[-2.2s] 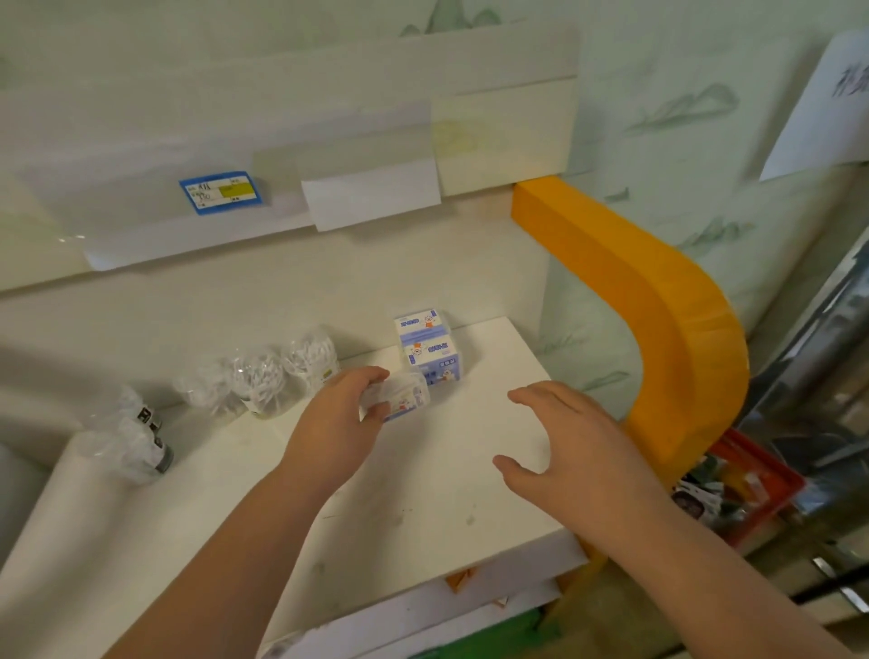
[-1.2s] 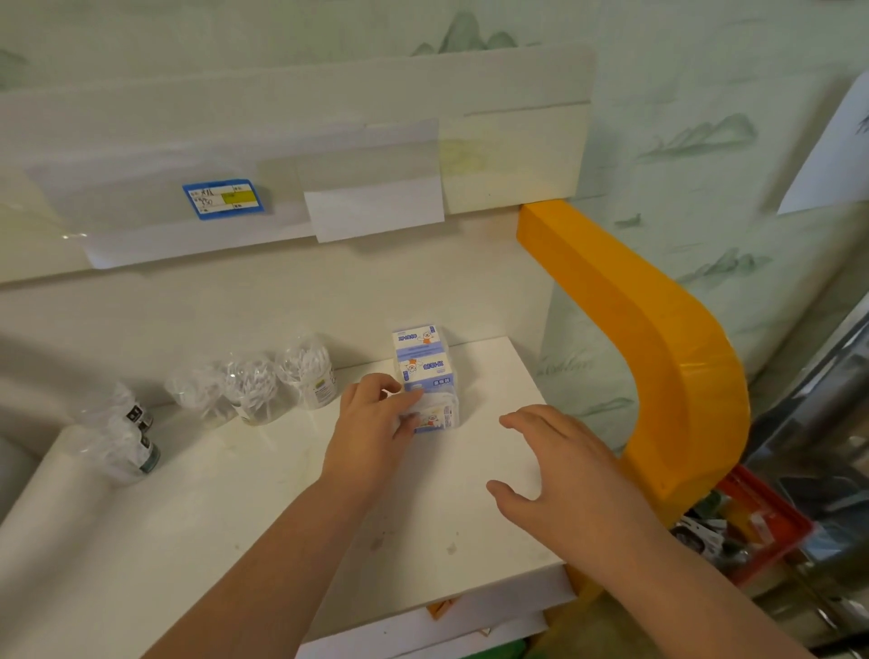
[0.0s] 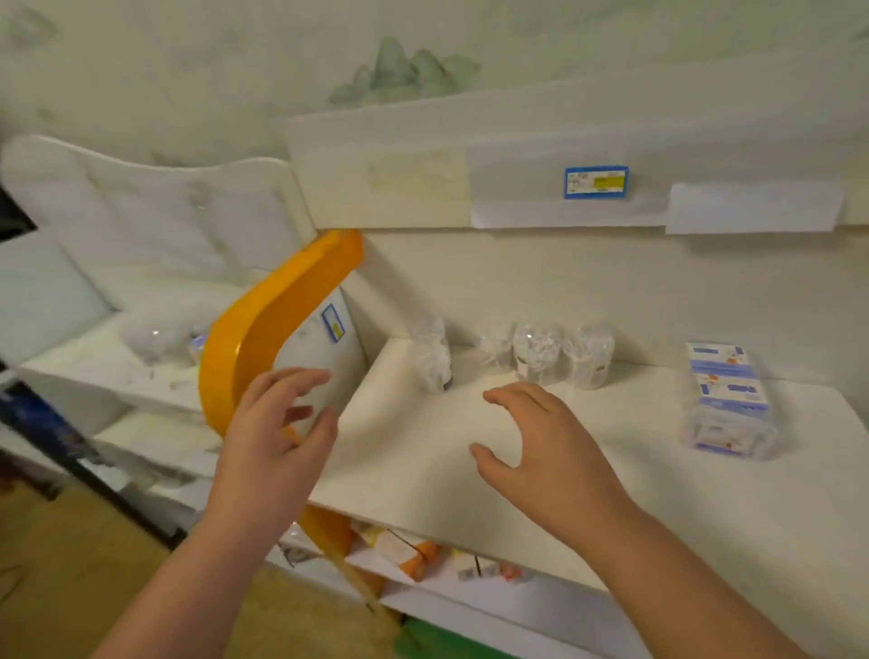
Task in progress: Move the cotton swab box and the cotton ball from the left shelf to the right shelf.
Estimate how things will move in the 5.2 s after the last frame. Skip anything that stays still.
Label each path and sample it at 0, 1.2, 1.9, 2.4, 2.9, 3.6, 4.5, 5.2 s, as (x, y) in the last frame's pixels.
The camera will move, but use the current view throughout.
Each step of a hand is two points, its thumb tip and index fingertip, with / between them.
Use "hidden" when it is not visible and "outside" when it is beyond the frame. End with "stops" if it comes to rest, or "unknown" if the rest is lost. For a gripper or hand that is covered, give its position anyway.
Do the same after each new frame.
wrapped round cotton swab tub: hidden (152, 342) (152, 342) (151, 342) (108, 317) (60, 387) (317, 436) (498, 382)
wrapped round cotton swab tub: hidden (181, 344) (181, 344) (177, 343) (156, 326) (94, 444) (393, 545) (581, 418)
left hand: (335, 406)/(334, 374) outside (71, 336)/(68, 311) (135, 348)/(142, 314) (94, 326)/(97, 291) (47, 420)/(42, 358) (321, 481)/(335, 387) (518, 410)/(507, 350)
right hand: (476, 446)/(483, 394) (58, 432)/(76, 388) (127, 340)/(145, 312) (138, 348)/(159, 320) (118, 332)/(136, 300) (41, 452)/(64, 401) (345, 547)/(399, 492) (558, 432)/(590, 383)

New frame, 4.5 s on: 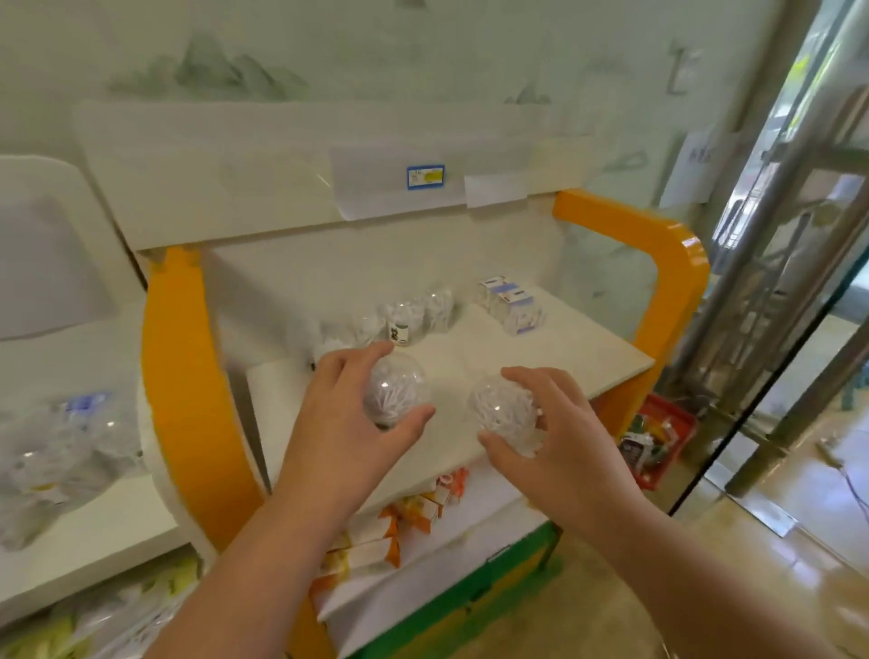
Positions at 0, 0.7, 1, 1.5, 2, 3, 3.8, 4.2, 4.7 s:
wrapped round cotton swab tub: (395, 390) (422, 337) stops
wrapped round cotton swab tub: (504, 413) (478, 335) (458, 324) stops
left hand: (434, 409)/(396, 339) (451, 340)/(421, 304) (450, 337)/(417, 307) (443, 334)/(412, 301) (425, 317)/(382, 281) outside outside outside outside
right hand: (482, 435)/(502, 367) (475, 344)/(476, 307) (462, 332)/(454, 298) (459, 327)/(447, 294) (451, 298)/(441, 269) outside outside outside outside

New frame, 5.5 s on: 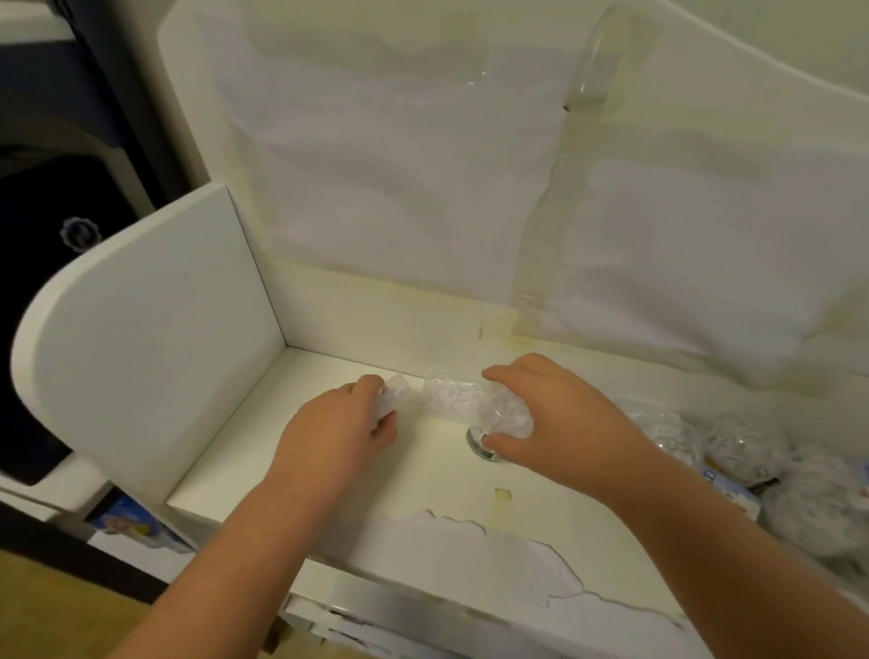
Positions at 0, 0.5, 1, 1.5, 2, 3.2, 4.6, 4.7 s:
clear flat swab box with blue label: (390, 399) (483, 389) outside hidden hidden outside outside outside
wrapped swab tub with black label: (498, 420) (643, 446) outside hidden hidden outside outside outside
left hand: (386, 410)/(373, 402) (484, 396)/(465, 350) outside unknown
right hand: (482, 433)/(477, 368) (651, 466)/(682, 375) unknown

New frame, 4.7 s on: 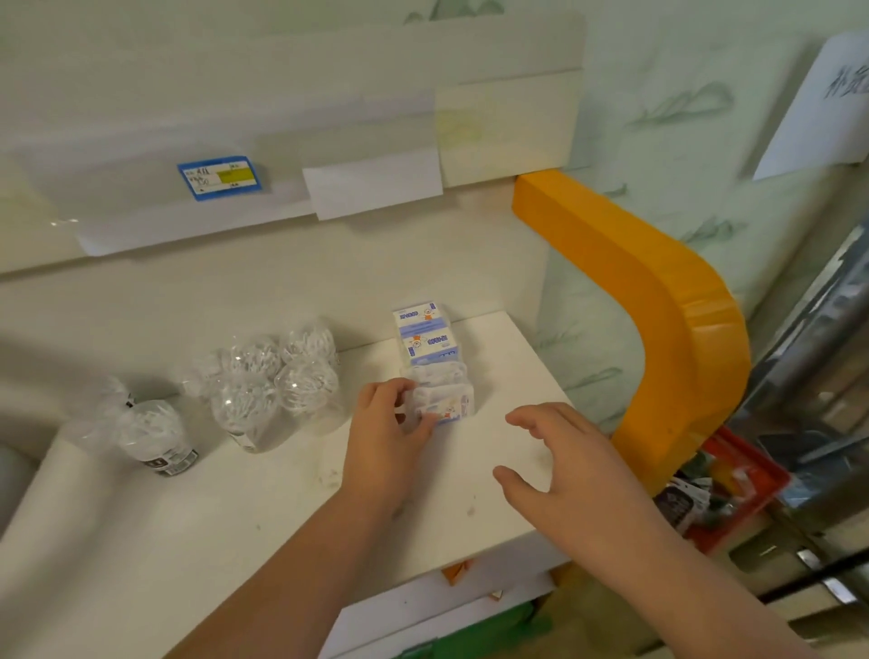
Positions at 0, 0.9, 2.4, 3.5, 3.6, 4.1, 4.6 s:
left hand: (436, 415)/(415, 384) outside outside outside outside outside outside
right hand: (494, 465)/(500, 411) outside outside outside outside outside outside

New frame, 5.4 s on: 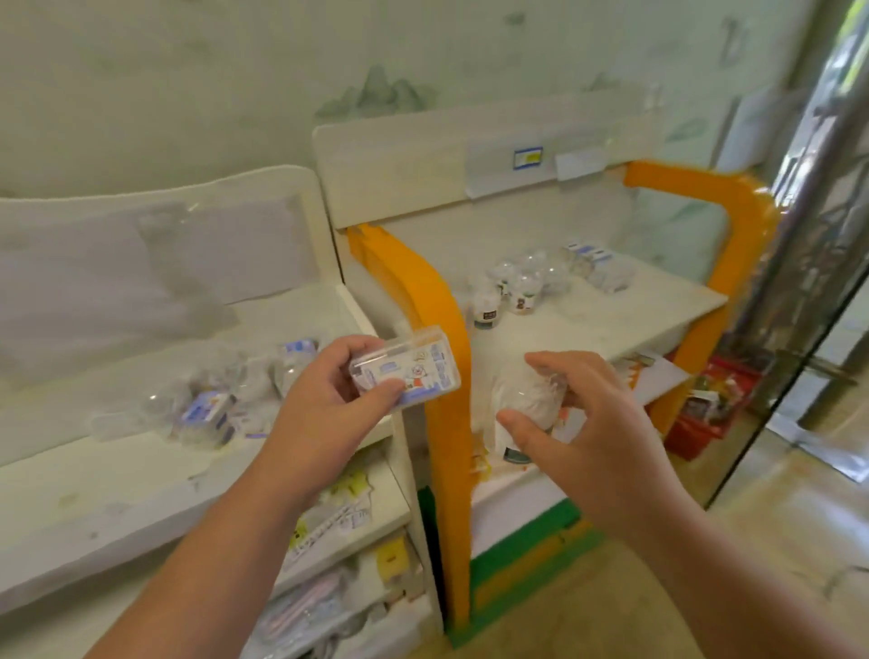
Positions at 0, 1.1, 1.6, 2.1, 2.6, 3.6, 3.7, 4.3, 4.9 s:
clear flat swab box with blue label: (406, 370) (504, 275) (488, 277) (542, 263) (631, 272) (636, 282) stops
wrapped swab tub with black label: (523, 414) (553, 307) (498, 316) (515, 308) (533, 300) (533, 300) hidden hidden hidden
left hand: (396, 384)/(394, 353) (511, 276)/(496, 258) (495, 283)/(476, 270) (547, 263)/(533, 251) (629, 278)/(622, 266) (602, 261)/(585, 246) (590, 261)/(574, 241) (444, 366)/(400, 345) (167, 504)/(94, 479)
right hand: (503, 424)/(521, 357) (534, 324)/(529, 295) (488, 335)/(477, 312) (587, 283)/(582, 257) (684, 267)/(681, 244) (651, 253)/(643, 232) (629, 254)/(620, 232) (507, 299)/(484, 271) (316, 420)/(293, 382)

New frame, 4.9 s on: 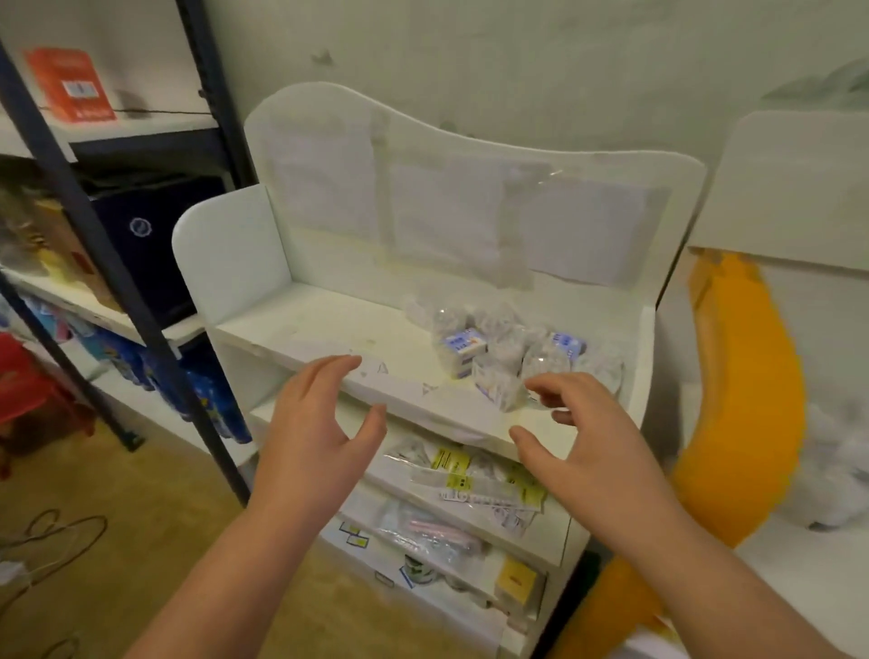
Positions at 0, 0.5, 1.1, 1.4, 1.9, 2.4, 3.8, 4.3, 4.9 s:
clear flat swab box: (421, 312) (421, 312) (421, 312) (424, 309) (414, 300) (396, 267) outside outside outside
wrapped round cotton swab tub: (451, 322) (451, 322) (451, 322) (449, 321) (449, 321) (443, 295) outside outside outside
left hand: (379, 402)/(359, 351) (353, 317)/(342, 284) (392, 314)/(406, 293) (409, 315)/(422, 299) (406, 305)/(414, 295) (394, 279)/(393, 263) outside outside outside
right hand: (512, 431)/(517, 381) (454, 330)/(461, 302) (432, 314)/(445, 288) (427, 314)/(444, 286) (422, 314)/(452, 287) (411, 286)/(450, 258) outside outside outside

